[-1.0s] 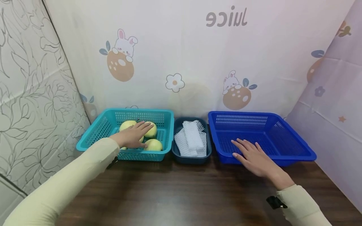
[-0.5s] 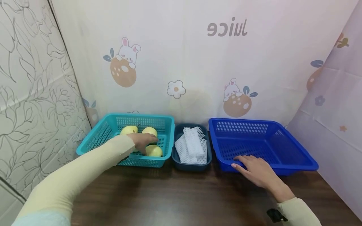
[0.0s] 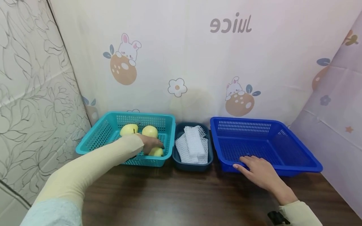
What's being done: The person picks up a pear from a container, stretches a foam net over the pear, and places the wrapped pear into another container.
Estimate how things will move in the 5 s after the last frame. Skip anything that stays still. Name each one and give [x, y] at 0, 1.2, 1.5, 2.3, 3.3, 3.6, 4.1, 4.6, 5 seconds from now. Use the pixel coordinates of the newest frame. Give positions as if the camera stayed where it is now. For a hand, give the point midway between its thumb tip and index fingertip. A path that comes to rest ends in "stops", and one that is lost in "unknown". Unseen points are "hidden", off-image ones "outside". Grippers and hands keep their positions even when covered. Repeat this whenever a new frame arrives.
yellow-green pear: [156, 152] [151, 146] [149, 139] [164, 147] [181, 181] [183, 184] [184, 187] stops
left hand: [161, 152] [157, 148] [156, 142] [174, 149] [191, 183] [192, 186] [193, 189] stops

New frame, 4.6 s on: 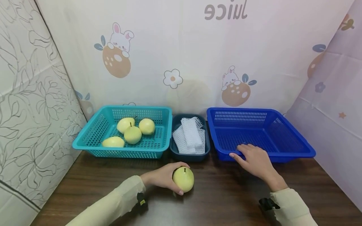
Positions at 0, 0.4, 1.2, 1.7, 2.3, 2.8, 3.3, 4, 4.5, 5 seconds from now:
right hand: [240, 154] [240, 154] [240, 154] [239, 151] [221, 140] [201, 140] [197, 141] [196, 141] [199, 137] [203, 127]

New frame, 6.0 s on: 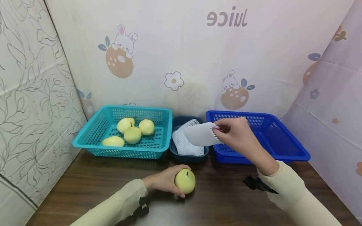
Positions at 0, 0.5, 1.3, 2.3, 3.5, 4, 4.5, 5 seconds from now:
white foam net sleeve: [202, 134] [210, 150] [211, 150] [205, 143] [191, 144] [195, 149] [188, 153] [190, 154]
left hand: [193, 183] [193, 183] [192, 162] [192, 146] [189, 139] [194, 141] [192, 146] [190, 146]
right hand: [219, 130] [228, 145] [227, 146] [225, 138] [212, 141] [199, 149] [200, 152] [205, 148]

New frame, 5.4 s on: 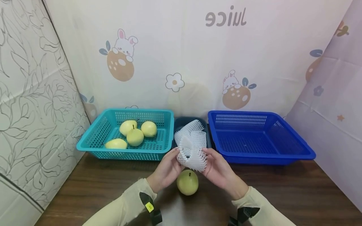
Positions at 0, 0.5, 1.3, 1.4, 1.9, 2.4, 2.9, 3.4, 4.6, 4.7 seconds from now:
yellow-green pear: [188, 182] [188, 182] [188, 182] [188, 182] [188, 182] [188, 182] [188, 182] [188, 182] [187, 175] [187, 174]
white foam net sleeve: [192, 156] [191, 162] [189, 169] [188, 168] [188, 172] [189, 176] [188, 178] [188, 178] [187, 171] [187, 171]
left hand: [188, 147] [188, 152] [188, 159] [188, 160] [186, 163] [186, 168] [184, 169] [184, 172] [182, 162] [181, 161]
right hand: [205, 150] [205, 154] [203, 166] [203, 165] [204, 168] [204, 173] [204, 176] [202, 180] [200, 172] [199, 171]

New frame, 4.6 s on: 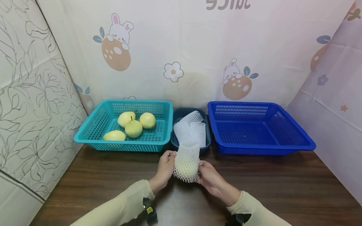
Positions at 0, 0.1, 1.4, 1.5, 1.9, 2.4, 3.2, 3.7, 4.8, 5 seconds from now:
yellow-green pear: [187, 168] [187, 166] [183, 157] [183, 158] [185, 157] [184, 157] [185, 156] [184, 157] [194, 159] [198, 155]
white foam net sleeve: [187, 164] [187, 163] [183, 155] [183, 156] [185, 156] [184, 156] [185, 154] [184, 156] [194, 157] [199, 153]
left hand: [181, 154] [181, 154] [177, 151] [177, 151] [181, 151] [180, 152] [180, 151] [181, 153] [189, 158] [186, 158]
right hand: [199, 164] [199, 163] [199, 154] [199, 154] [203, 155] [198, 157] [199, 157] [201, 150] [200, 158] [205, 155]

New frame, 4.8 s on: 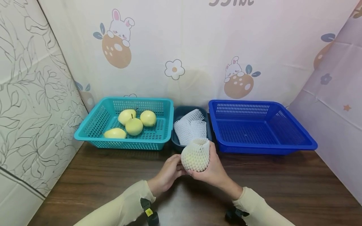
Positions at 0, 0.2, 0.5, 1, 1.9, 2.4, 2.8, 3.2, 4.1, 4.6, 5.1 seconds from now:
yellow-green pear: [195, 158] [199, 154] [211, 145] [234, 123] [261, 108] [260, 120] [259, 126] [259, 128] [264, 135] [265, 136] [267, 136]
white foam net sleeve: [195, 156] [200, 152] [211, 143] [234, 121] [260, 107] [258, 119] [257, 125] [257, 127] [261, 134] [263, 134] [265, 134]
left hand: [190, 157] [187, 157] [180, 151] [166, 143] stops
right hand: [201, 157] [206, 154] [218, 144] [243, 122] [268, 108] [268, 120] [268, 127] [267, 129] [261, 124] [244, 125] [233, 141]

